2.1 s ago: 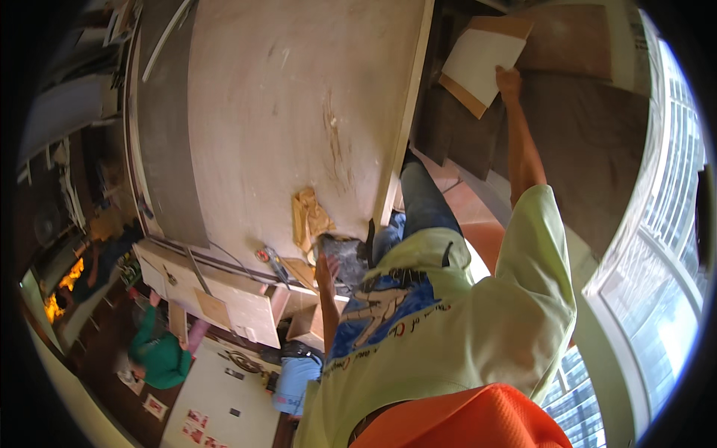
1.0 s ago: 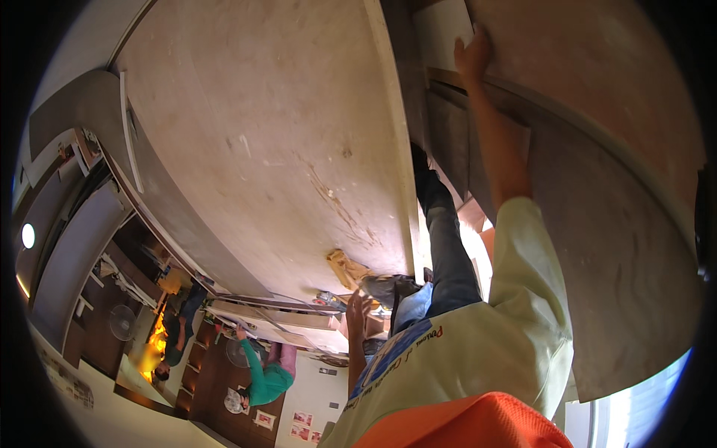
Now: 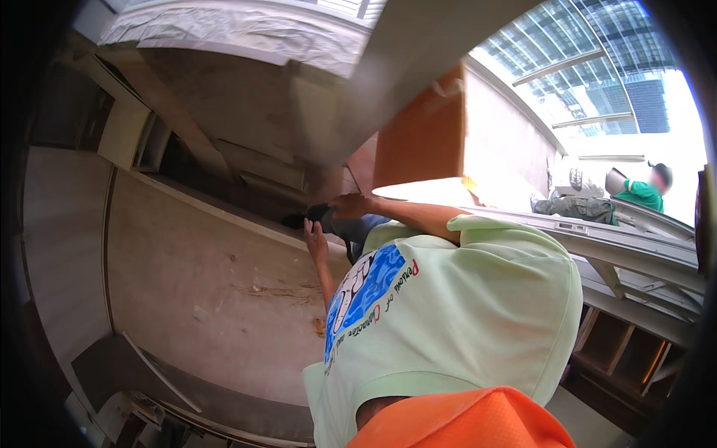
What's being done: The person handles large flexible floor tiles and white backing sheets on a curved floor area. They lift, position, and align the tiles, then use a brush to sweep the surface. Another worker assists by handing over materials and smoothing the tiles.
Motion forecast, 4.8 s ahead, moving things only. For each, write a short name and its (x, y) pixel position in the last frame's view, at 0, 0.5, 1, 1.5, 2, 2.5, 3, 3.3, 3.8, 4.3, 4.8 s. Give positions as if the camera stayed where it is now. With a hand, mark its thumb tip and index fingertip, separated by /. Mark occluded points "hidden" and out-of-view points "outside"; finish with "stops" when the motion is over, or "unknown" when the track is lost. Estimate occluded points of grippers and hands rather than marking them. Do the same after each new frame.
large brown plywood sheet: (422, 132) (422, 132) (422, 132) (422, 132) (422, 132) (422, 132) (408, 52) (431, 46) (477, 34) (542, 54) (546, 85)
left hand: (315, 223)/(306, 218) (337, 270)/(321, 264) (389, 236)/(375, 227) (392, 215)/(381, 218) (423, 144)/(401, 145) (393, 218)/(355, 222) (419, 208)/(370, 225) (482, 177)/(419, 193) (575, 175)/(546, 201) (600, 273)/(577, 288) (610, 298)/(582, 341)
right hand: (335, 219)/(332, 206) (416, 223)/(406, 233) (463, 166)/(450, 166) (486, 185)/(480, 189) (511, 89)/(504, 91) outside outside outside outside outside unknown

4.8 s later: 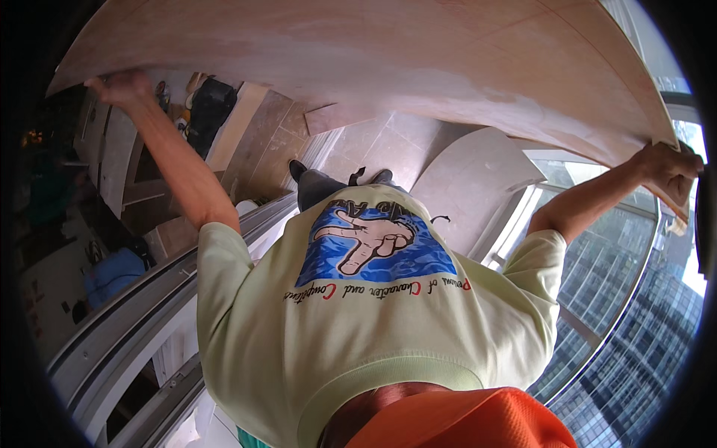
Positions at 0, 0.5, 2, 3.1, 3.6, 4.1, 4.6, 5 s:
large brown plywood sheet: (381, 62) (367, 41) (486, 30) stops
gray flexible sheet with white back: hidden hidden (349, 382) (349, 382) (349, 382) (348, 380) (351, 368) (346, 364)
left hand: (87, 80)/(95, 50) (109, 51)/(101, 28) outside (410, 135)/(416, 136) (386, 165)/(388, 159) (391, 255)/(392, 249) (380, 348)/(387, 340) (380, 342)/(389, 336)

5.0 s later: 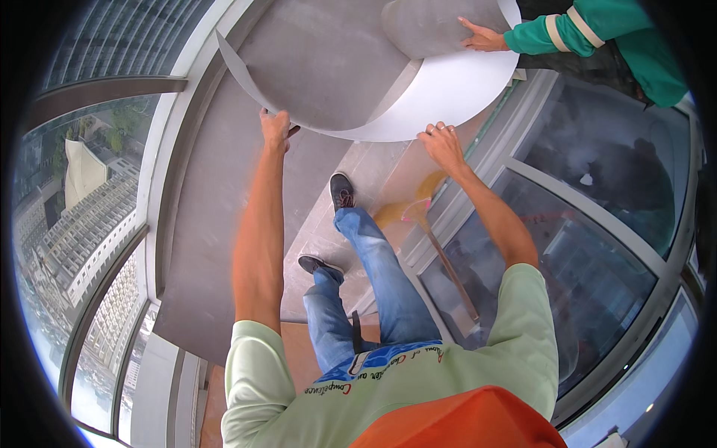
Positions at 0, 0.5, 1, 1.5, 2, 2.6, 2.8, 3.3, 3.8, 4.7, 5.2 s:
gray flexible sheet with white back: (398, 95) (393, 119) (428, 126) (421, 108) (377, 165) (354, 175) (348, 177) (342, 168) (334, 165) (358, 130) (368, 114)
left hand: (292, 106)/(270, 106) (348, 188)/(327, 174) (438, 216)/(404, 202) (477, 218)/(452, 186) (371, 209)/(372, 185) (336, 176)/(360, 146) (334, 171)/(354, 139) (322, 179)/(344, 151) (322, 181)/(340, 155) (339, 146)/(363, 121) (350, 126)/(374, 98)
right hand: (429, 139)/(426, 139) (437, 128)/(431, 115) (365, 152)/(361, 132) (502, 242)/(483, 219) (426, 202)/(420, 192) (375, 155)/(379, 138) (338, 180)/(351, 155) (345, 162)/(354, 143) (345, 159)/(345, 153) (362, 143)/(370, 119) (374, 124)/(382, 100)

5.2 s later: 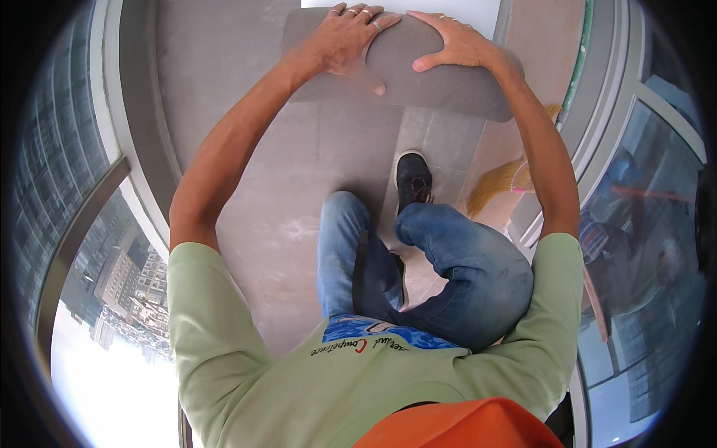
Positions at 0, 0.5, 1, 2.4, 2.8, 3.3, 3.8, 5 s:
gray flexible sheet with white back: (401, 62) (401, 93) (403, 76) (383, 52) (419, 64) (391, 83) (391, 80) (379, 127)
left hand: (377, 87)/(397, 17) (373, 129)/(388, 65) (371, 104)/(380, 36) (359, 122)/(373, 68) (372, 132)/(387, 76) (331, 74)/(310, 35) (346, 123)/(325, 103) (336, 179)/(309, 159)
right hand: (422, 66)/(415, 14) (416, 104)/(407, 57) (413, 105)/(403, 42) (401, 133)/(383, 71) (402, 140)/(383, 80) (421, 124)/(397, 61) (428, 69)/(407, 34) (393, 112)/(389, 84)

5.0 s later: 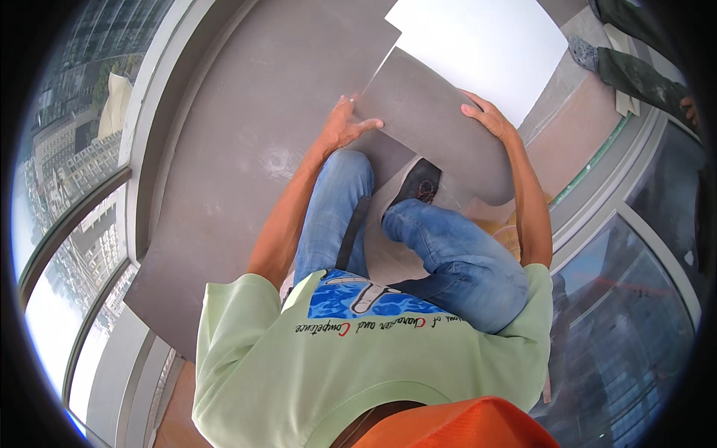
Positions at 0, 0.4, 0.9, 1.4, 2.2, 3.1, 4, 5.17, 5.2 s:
gray flexible sheet with white back: (443, 112) (439, 122) (446, 118) (438, 121) (451, 95) (462, 76) (456, 110) (438, 131) (437, 131)
left hand: (383, 123)/(364, 99) (375, 131)/(349, 119) (368, 130)/(353, 112) (352, 122)/(345, 120) (385, 83)/(357, 69) (412, 41)/(368, 35) (377, 33)/(380, 48) (354, 119)/(353, 114) (354, 118)/(353, 113)
right hand: (462, 108)/(460, 95) (448, 114)/(451, 104) (448, 115)/(457, 90) (441, 102)/(445, 97) (458, 64)/(467, 60) (475, 48)/(498, 39) (441, 128)/(476, 95) (514, 178)/(506, 172) (516, 177)/(509, 170)

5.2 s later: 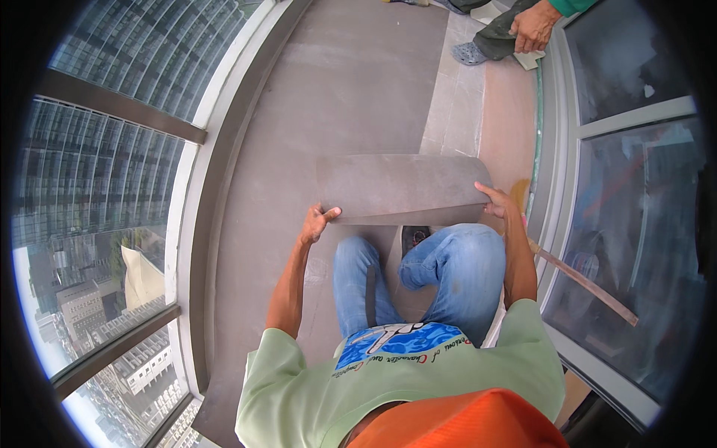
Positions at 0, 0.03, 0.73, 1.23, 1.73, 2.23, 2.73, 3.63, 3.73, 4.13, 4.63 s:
gray flexible sheet with white back: (401, 189) (400, 190) (442, 63) outside outside hidden hidden hidden hidden hidden hidden
left hand: (339, 211)/(338, 210) (339, 210)/(338, 208) (330, 109)/(330, 110) outside unknown
right hand: (476, 185)/(473, 187) (477, 183)/(474, 184) (545, 54)/(536, 63) (621, 37)/(603, 43) (664, 67)/(647, 63) unknown

